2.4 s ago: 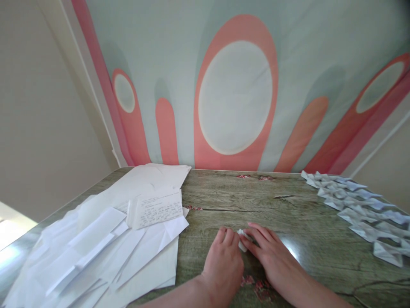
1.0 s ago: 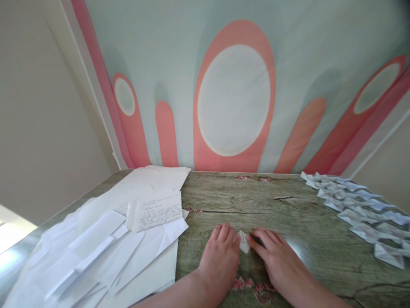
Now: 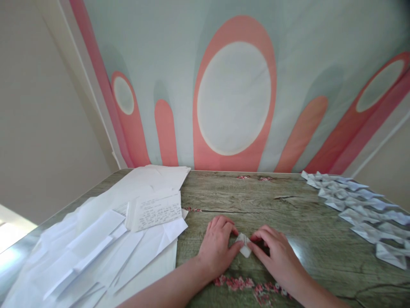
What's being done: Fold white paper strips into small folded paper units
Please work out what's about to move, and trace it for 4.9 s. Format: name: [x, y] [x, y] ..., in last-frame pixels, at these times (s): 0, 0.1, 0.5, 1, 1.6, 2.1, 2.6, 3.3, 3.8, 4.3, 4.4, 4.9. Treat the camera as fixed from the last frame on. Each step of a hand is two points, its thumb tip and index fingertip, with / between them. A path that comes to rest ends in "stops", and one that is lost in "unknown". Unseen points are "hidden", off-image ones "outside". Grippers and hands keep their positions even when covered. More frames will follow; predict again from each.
small folded white paper: [244, 245] [244, 245] [243, 246] [243, 244] [246, 240] [253, 243] [256, 249] [246, 240] [247, 242] [245, 238] stops
left hand: [241, 245]/[238, 236] [240, 245]/[238, 235] [241, 247]/[241, 236] [240, 245]/[241, 232] [246, 240]/[244, 240] [250, 246]/[246, 244] [252, 251]/[253, 247] [237, 241]/[243, 243] [241, 248]/[244, 247] [239, 241]/[240, 243] [239, 239]/[239, 242] [239, 240]/[236, 239]
right hand: [250, 243]/[254, 245] [250, 243]/[254, 245] [250, 244]/[252, 246] [249, 245]/[249, 250] [250, 247]/[249, 249] [251, 250]/[248, 254] [259, 244]/[254, 248] [258, 244]/[250, 247] [256, 245]/[253, 251] [254, 240]/[252, 245] [253, 239]/[253, 246] [251, 238]/[252, 244]

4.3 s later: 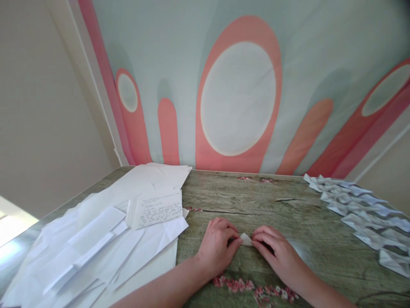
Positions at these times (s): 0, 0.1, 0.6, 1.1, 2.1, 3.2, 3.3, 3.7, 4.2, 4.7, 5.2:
left hand: [240, 242]/[241, 244] [240, 240]/[240, 243] [240, 242]/[237, 240] [238, 235]/[236, 239] [237, 237]/[236, 237] [252, 264]/[248, 244] [251, 264]/[248, 246] [251, 267]/[247, 250] [247, 263]/[246, 246] [242, 253]/[249, 245] [244, 250]/[250, 244]
right hand: [255, 242]/[253, 247] [254, 241]/[253, 248] [252, 240]/[253, 246] [251, 239]/[254, 246] [256, 249]/[243, 239] [259, 252]/[245, 243] [261, 252]/[245, 243] [263, 254]/[245, 246] [265, 249]/[249, 246] [261, 245]/[252, 234] [261, 246]/[251, 243]

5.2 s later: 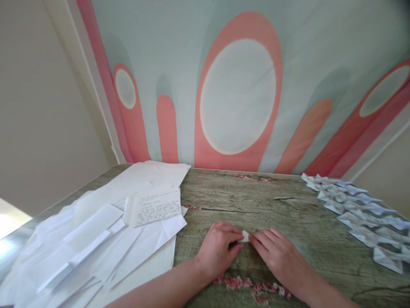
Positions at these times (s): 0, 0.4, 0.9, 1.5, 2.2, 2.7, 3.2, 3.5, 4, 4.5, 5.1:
small folded white paper: [245, 237] [246, 236] [247, 243] [248, 244] [250, 246] [250, 244] [249, 242] [251, 238] [250, 238] [248, 238] [247, 240]
left hand: [242, 247]/[249, 241] [243, 250]/[248, 241] [245, 245]/[246, 246] [249, 246]/[245, 248] [247, 244]/[246, 246] [244, 237]/[241, 245] [240, 233]/[238, 243] [244, 237]/[247, 232] [247, 241]/[251, 238] [246, 242]/[250, 240] [243, 241]/[244, 244]
right hand: [260, 244]/[250, 241] [261, 247]/[250, 242] [255, 247]/[249, 246] [256, 246]/[253, 248] [256, 246]/[257, 254] [257, 241]/[259, 252] [256, 237]/[257, 249] [258, 234]/[258, 247] [261, 234]/[255, 239] [255, 245]/[251, 244] [252, 244]/[252, 249]

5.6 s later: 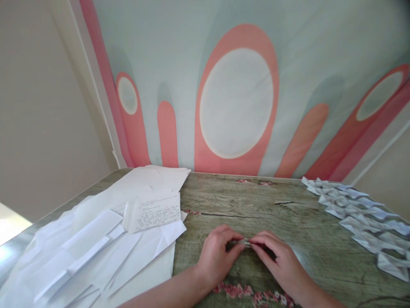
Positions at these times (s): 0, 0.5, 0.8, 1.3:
left hand: [243, 247]/[246, 243] [240, 243]/[245, 238] [242, 246]/[245, 245] [245, 250]/[247, 251]

